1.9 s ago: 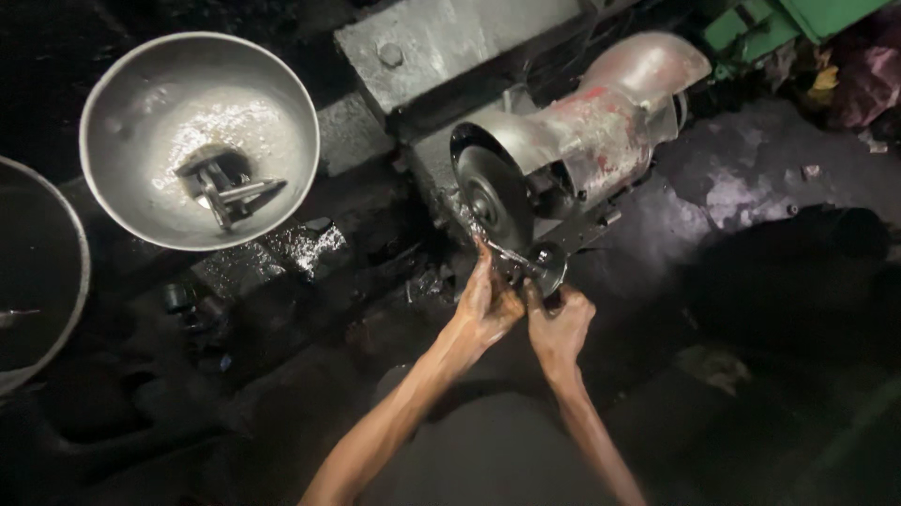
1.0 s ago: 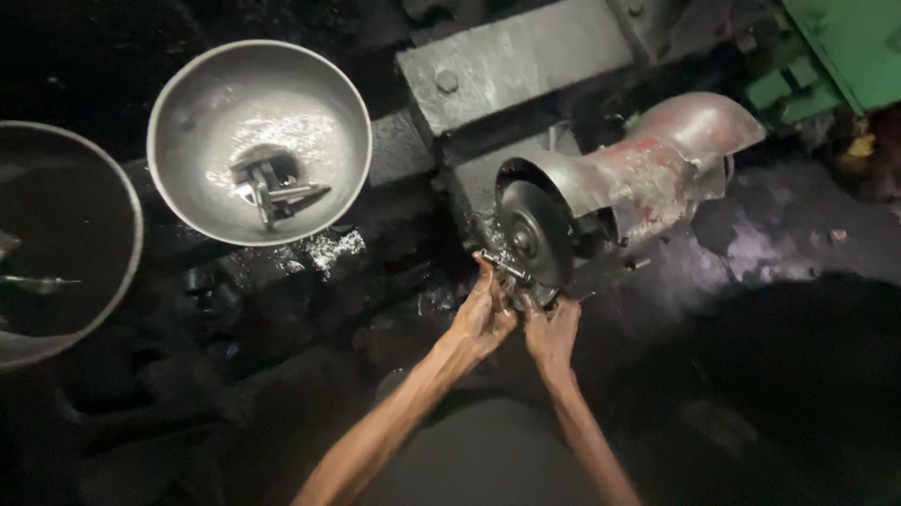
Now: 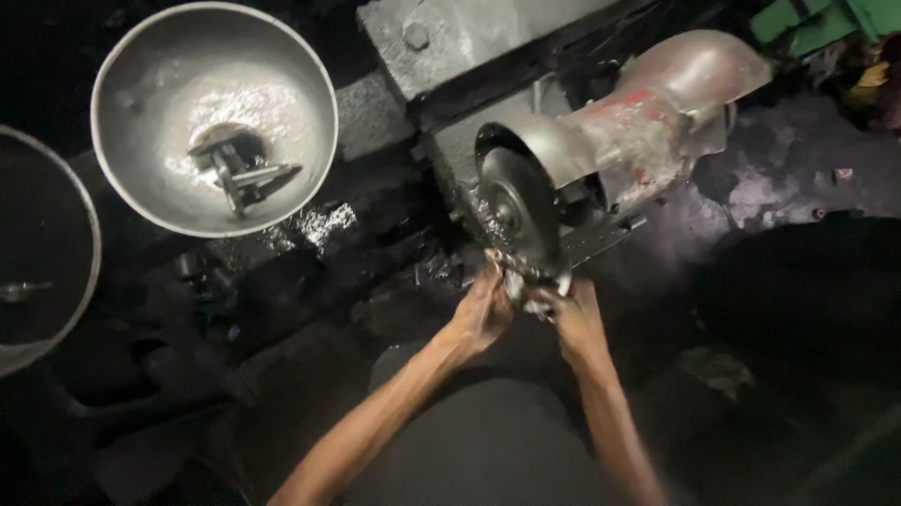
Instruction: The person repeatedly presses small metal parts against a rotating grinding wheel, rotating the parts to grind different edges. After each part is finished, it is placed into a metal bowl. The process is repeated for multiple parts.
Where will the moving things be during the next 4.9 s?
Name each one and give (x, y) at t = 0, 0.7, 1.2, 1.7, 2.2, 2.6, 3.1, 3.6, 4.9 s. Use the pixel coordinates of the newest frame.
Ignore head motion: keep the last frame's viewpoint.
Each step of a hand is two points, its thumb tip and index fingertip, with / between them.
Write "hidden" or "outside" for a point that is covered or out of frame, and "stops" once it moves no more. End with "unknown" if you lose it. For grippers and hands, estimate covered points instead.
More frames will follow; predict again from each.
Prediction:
steel crankshaft half with disc and shaft: (532, 278) (529, 266) (558, 287) (507, 250) (535, 269) (556, 282) (509, 253) (531, 264) (532, 267)
left hand: (487, 253)/(516, 259) (485, 240)/(520, 238) (511, 265)/(532, 268) (469, 244)/(496, 234) (498, 251)/(521, 251) (515, 268)/(537, 274) (469, 239)/(498, 226) (491, 238)/(515, 245) (495, 238)/(519, 245)
right hand: (539, 286)/(544, 275) (527, 278)/(524, 285) (543, 303)/(544, 296) (506, 265)/(505, 258) (531, 281)/(528, 282) (544, 299)/(543, 295) (506, 270)/(517, 250) (525, 275)/(524, 277) (530, 276)/(531, 267)

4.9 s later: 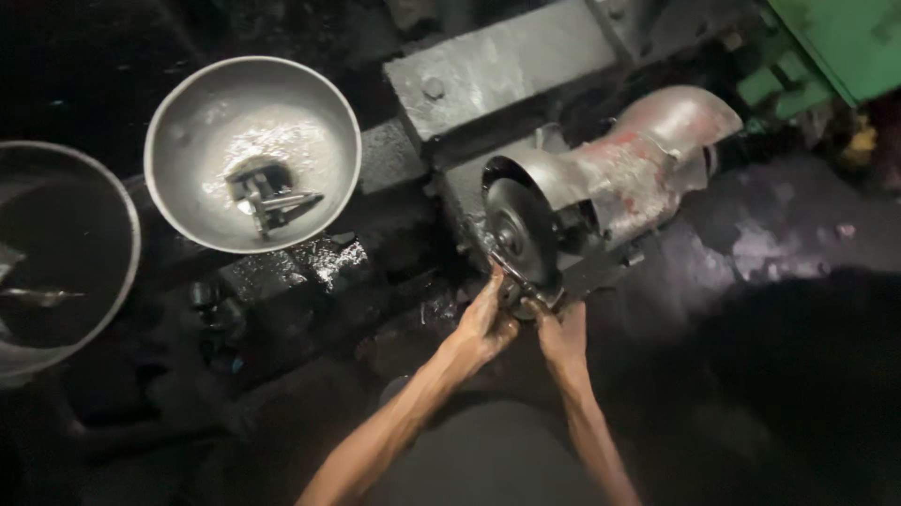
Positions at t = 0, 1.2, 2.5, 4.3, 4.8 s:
steel crankshaft half with disc and shaft: (528, 292) (199, 194) (244, 194) stops
steel crankshaft half with disc and shaft: (31, 297) (31, 297) outside outside outside
left hand: (494, 264)/(516, 271) (182, 179)/(175, 168) outside outside outside
right hand: (527, 300)/(528, 292) (456, 343)/(456, 316) (417, 356)/(414, 331) unknown

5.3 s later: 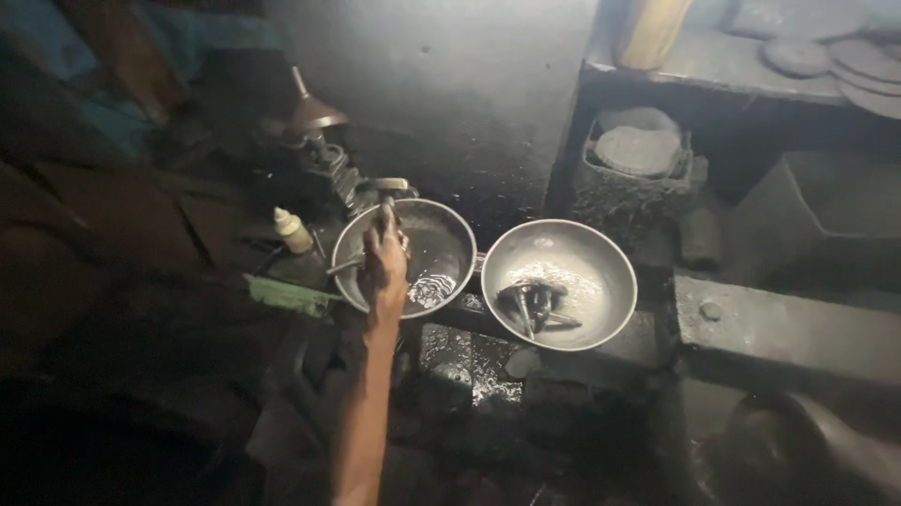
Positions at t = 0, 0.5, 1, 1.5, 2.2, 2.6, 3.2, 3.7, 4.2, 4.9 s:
steel crankshaft half with disc and shaft: (387, 195) (468, 275) outside outside outside outside outside outside outside outside
left hand: (385, 210)/(397, 221) (466, 277)/(473, 297) outside outside outside outside outside outside outside outside
right hand: (593, 485)/(590, 476) (617, 485)/(605, 471) outside outside outside outside outside outside outside outside

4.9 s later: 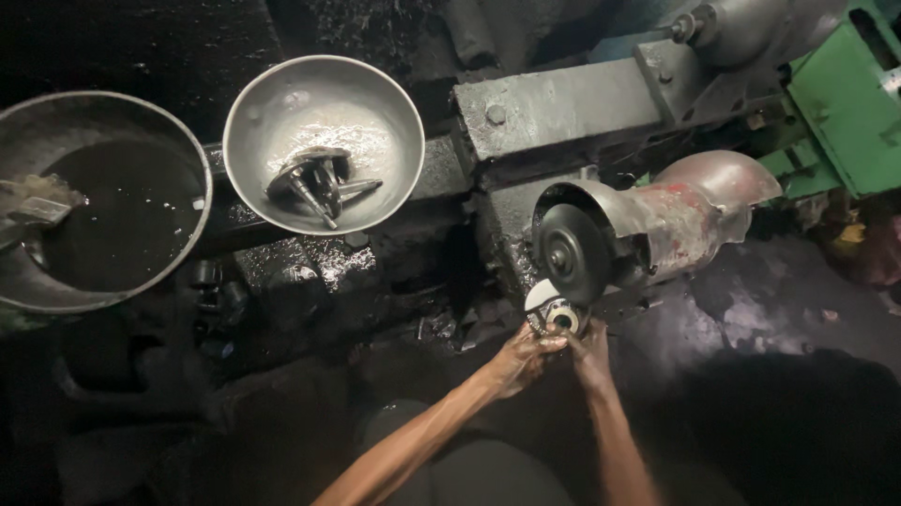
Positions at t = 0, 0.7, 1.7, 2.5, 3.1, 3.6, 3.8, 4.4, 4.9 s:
steel crankshaft half with disc and shaft: (555, 309) (553, 327) (560, 324) (562, 325) (567, 321) (562, 317) (567, 318) (574, 338) (568, 341)
left hand: (557, 345)/(557, 319) (572, 389)/(567, 337) (535, 331)/(539, 341) (533, 318)/(539, 333) (538, 329)/(542, 323) (537, 325)/(545, 326) (531, 321)/(542, 317) (545, 337)/(546, 343) (552, 354)/(558, 341)
right hand: (555, 327)/(569, 307) (560, 347)/(571, 319) (533, 353)/(559, 321) (534, 332)/(562, 306) (546, 335)/(567, 305) (546, 329)/(554, 306) (542, 319)/(554, 301) (585, 355)/(586, 343) (583, 345)/(592, 339)

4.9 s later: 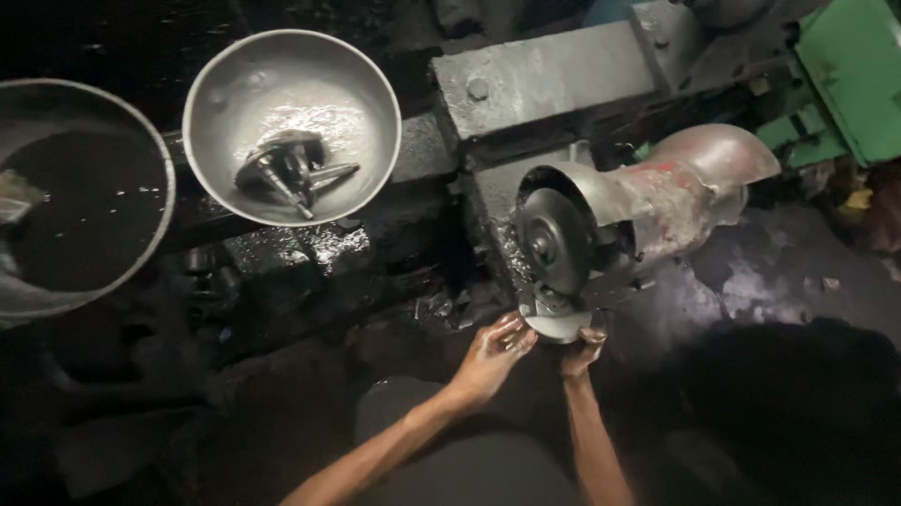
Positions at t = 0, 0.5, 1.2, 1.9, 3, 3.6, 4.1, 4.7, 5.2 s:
steel crankshaft half with disc and shaft: (556, 319) (577, 315) (559, 314) (569, 317) (575, 331) (575, 328) (568, 323) (582, 311) (550, 303)
left hand: (535, 335)/(542, 321) (543, 319)/(549, 328) (536, 339)/(549, 325) (549, 313)/(560, 316) (535, 340)/(546, 330) (541, 330)/(545, 341) (537, 326)/(543, 335) (547, 317)/(554, 324) (520, 306)/(534, 308)
right hand: (575, 321)/(584, 314) (565, 338)/(592, 303) (559, 339)/(581, 299) (612, 308)/(576, 306) (546, 357)/(563, 322) (557, 356)/(579, 306) (553, 350)/(574, 306) (555, 332)/(579, 296) (527, 319)/(542, 292)

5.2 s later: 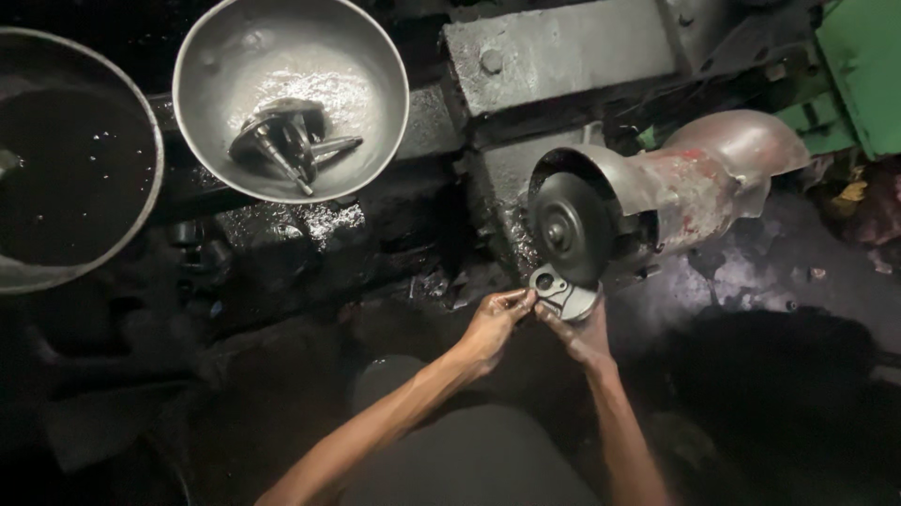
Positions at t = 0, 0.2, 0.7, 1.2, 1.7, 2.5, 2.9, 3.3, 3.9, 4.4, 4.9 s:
steel crankshaft half with disc and shaft: (565, 292) (569, 283) (558, 308) (518, 285) (504, 284) (507, 279) (516, 286) (511, 289) (515, 286) (506, 293) (509, 300)
left hand: (534, 294)/(548, 296) (534, 281)/(548, 287) (520, 326)/(515, 302) (485, 302)/(499, 287) (478, 299)/(487, 284) (482, 291)/(492, 281) (504, 283)/(502, 289) (503, 291)/(503, 289) (500, 303)/(504, 282) (483, 316)/(481, 294) (504, 313)/(501, 291)
right hand: (539, 307)/(557, 280) (540, 294)/(557, 269) (534, 330)/(543, 293) (513, 309)/(514, 315) (509, 304)/(510, 310) (507, 295)/(520, 308) (518, 296)/(526, 310) (513, 303)/(517, 312) (525, 300)/(531, 312) (512, 310)/(516, 320) (513, 316)/(523, 324)

